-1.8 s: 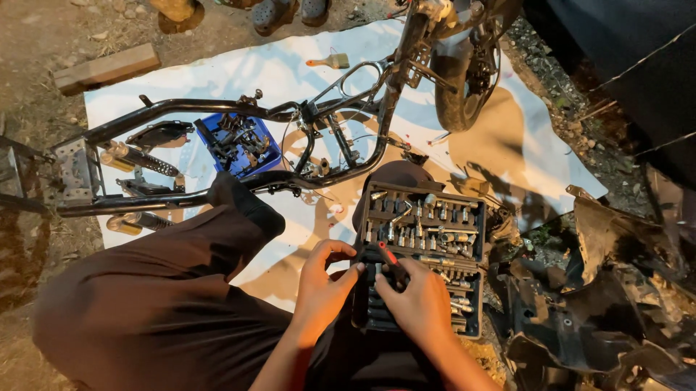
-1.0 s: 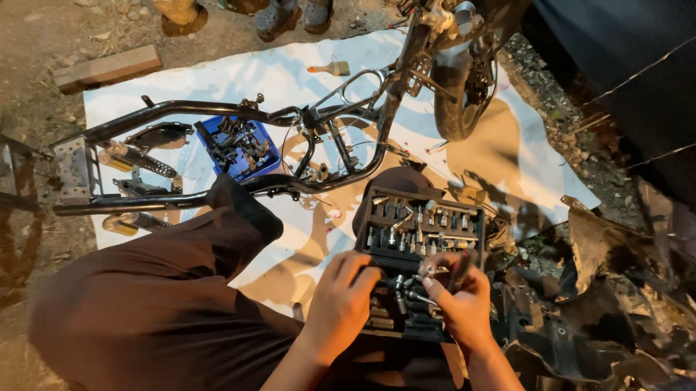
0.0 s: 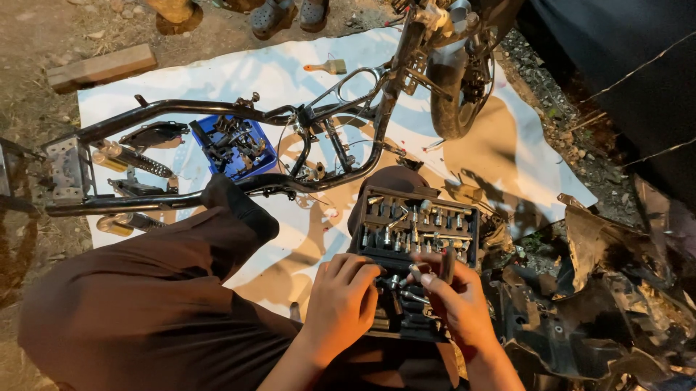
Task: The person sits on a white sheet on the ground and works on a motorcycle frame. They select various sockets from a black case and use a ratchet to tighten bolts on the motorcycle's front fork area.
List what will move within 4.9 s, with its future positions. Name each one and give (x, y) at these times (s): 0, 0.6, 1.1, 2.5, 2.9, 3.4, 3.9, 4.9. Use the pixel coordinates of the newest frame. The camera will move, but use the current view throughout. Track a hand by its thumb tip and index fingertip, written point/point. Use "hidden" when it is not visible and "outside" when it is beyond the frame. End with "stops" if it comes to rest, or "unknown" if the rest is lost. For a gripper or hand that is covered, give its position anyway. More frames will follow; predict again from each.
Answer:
ratchet with red and black handle: (448, 267) (440, 258) (417, 275) (411, 273) (437, 260) (436, 262) (437, 258) (443, 260)
small chrome socket: (415, 270) (420, 268) (395, 280) (388, 279) hidden hidden hidden hidden
left hand: (372, 285)/(377, 271) (374, 286)/(380, 275) (388, 295)/(382, 274) (371, 294)/(376, 272) (384, 286)/(383, 265) (389, 286)/(387, 263) (386, 284)/(383, 260) (356, 233)/(361, 236)
right hand: (425, 279)/(419, 253) (432, 272)/(422, 259) (398, 281)/(401, 264) (392, 285)/(392, 279) (425, 264)/(436, 252) (422, 268)/(433, 252) (430, 265)/(439, 253) (431, 264)/(441, 252)

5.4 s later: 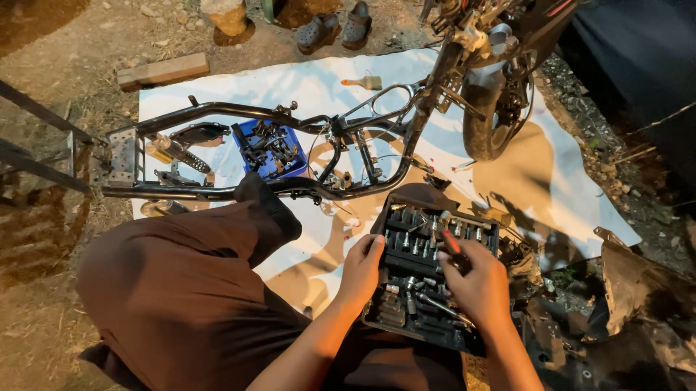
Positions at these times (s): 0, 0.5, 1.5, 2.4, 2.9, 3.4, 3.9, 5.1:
ratchet with red and black handle: (457, 252) (437, 240) (462, 239) (461, 254) (481, 252) (474, 252) (499, 252) (516, 252)
right hand: (446, 255)/(452, 242) (424, 256)/(434, 239) (456, 251)/(463, 235) (454, 262)/(459, 241) (474, 260)/(479, 242) (457, 261)/(462, 240) (487, 261)/(495, 245) (493, 259)/(497, 250)

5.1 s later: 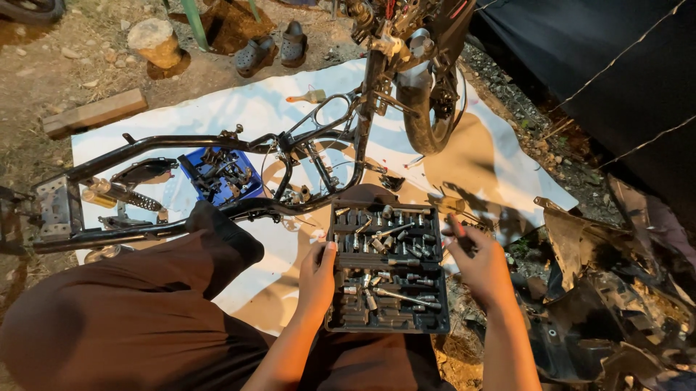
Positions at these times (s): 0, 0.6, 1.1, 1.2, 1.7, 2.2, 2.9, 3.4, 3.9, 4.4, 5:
black socket set case: (386, 265) (386, 264) (385, 263) (385, 263) (385, 261) (386, 261) (384, 258) (393, 257) (403, 262) (407, 265) (397, 269)
ratchet with red and black handle: (462, 237) (435, 239) (449, 239) (444, 242) (449, 239) (448, 230) (456, 236) (457, 242) (464, 252) (459, 263) (449, 277)
left hand: (331, 245)/(338, 247) (330, 246)/(337, 247) (330, 244)/(337, 246) (330, 243)/(337, 246) (329, 241)/(332, 240) (329, 241)/(336, 243) (331, 236)/(333, 238) (342, 231)/(342, 237) (357, 229)/(354, 239) (363, 234)/(359, 238) (357, 237)/(356, 249)
right hand: (443, 247)/(447, 238) (431, 250)/(436, 237) (436, 249)/(434, 242) (433, 253)/(438, 240) (436, 249)/(434, 243) (436, 235)/(433, 249) (433, 249)/(435, 241) (443, 246)/(447, 242) (450, 256)/(454, 250) (446, 262)/(456, 256) (436, 274)/(444, 268)

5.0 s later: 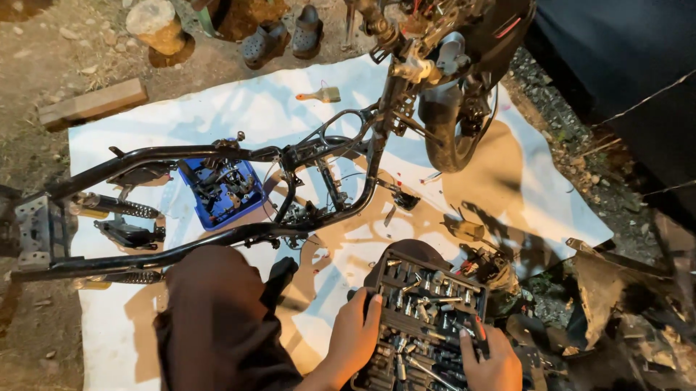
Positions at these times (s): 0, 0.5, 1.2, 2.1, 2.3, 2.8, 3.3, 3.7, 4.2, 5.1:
black socket set case: (421, 329) (416, 335) (418, 346) (414, 351) stops
ratchet with red and black handle: (478, 337) (472, 332) (447, 327) (416, 312) (405, 313) (408, 313) (434, 321) (420, 320) (428, 319) (414, 325)
left hand: (379, 297)/(376, 305) (362, 304)/(358, 311) (371, 318)/(362, 300) (366, 323)/(354, 298) stops
right hand: (464, 332)/(473, 323) (457, 331)/(469, 321) (444, 332)/(446, 311) (409, 322)/(418, 306) (396, 327)/(406, 307) (399, 332)/(407, 304) (425, 335)/(435, 314) (416, 331)/(421, 311) (422, 334)/(429, 311) (424, 343)/(414, 310)

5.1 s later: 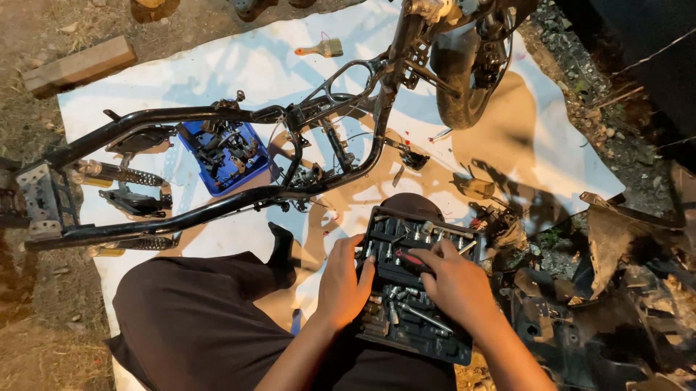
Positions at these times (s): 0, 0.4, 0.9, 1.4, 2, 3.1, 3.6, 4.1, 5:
ratchet with red and black handle: (416, 262) (417, 267) (413, 262) (432, 258) (440, 247) (447, 238) (485, 108) outside outside
small chrome socket: hidden hidden hidden hidden (426, 255) (431, 241) (457, 120) outside outside
left hand: (371, 259)/(361, 237) (373, 260)/(363, 238) (374, 260)/(365, 238) (374, 259)/(366, 238) (375, 258)/(365, 237) (369, 274)/(376, 233) (382, 255)/(361, 222) (383, 255)/(367, 228) (382, 260)/(368, 229)
right hand: (426, 277)/(416, 248) (431, 274)/(420, 257) (419, 283)/(426, 261) (433, 277)/(426, 265) (420, 270)/(429, 258) (432, 250)/(431, 241) (461, 122)/(459, 117) outside outside

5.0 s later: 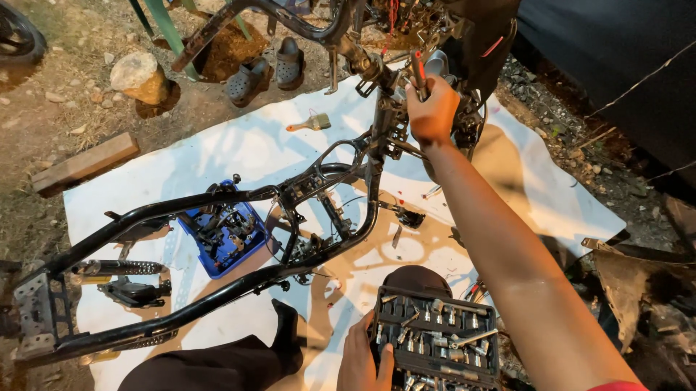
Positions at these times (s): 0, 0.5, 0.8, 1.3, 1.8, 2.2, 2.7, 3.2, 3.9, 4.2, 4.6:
black socket set case: (436, 366) (437, 365) (434, 365) (429, 368) (426, 372) (427, 374) (426, 375) (425, 373) stops
ratchet with red and black handle: (420, 77) (421, 68) (430, 76) (470, 284) (434, 337) (428, 334) (428, 332) (427, 351) (416, 374) (419, 369) (471, 317)
small chrome socket: (409, 86) (410, 81) (423, 158) (447, 293) hidden hidden hidden hidden hidden hidden hidden
right hand: (408, 84)/(416, 84) (405, 82)/(412, 79) (416, 91)/(426, 95) (451, 302)/(449, 291) (425, 350)/(431, 335) (422, 347)/(430, 331) (418, 348)/(433, 325) (432, 365)/(429, 345) (432, 388)/(423, 345) (431, 384)/(419, 350) (456, 325)/(461, 308)

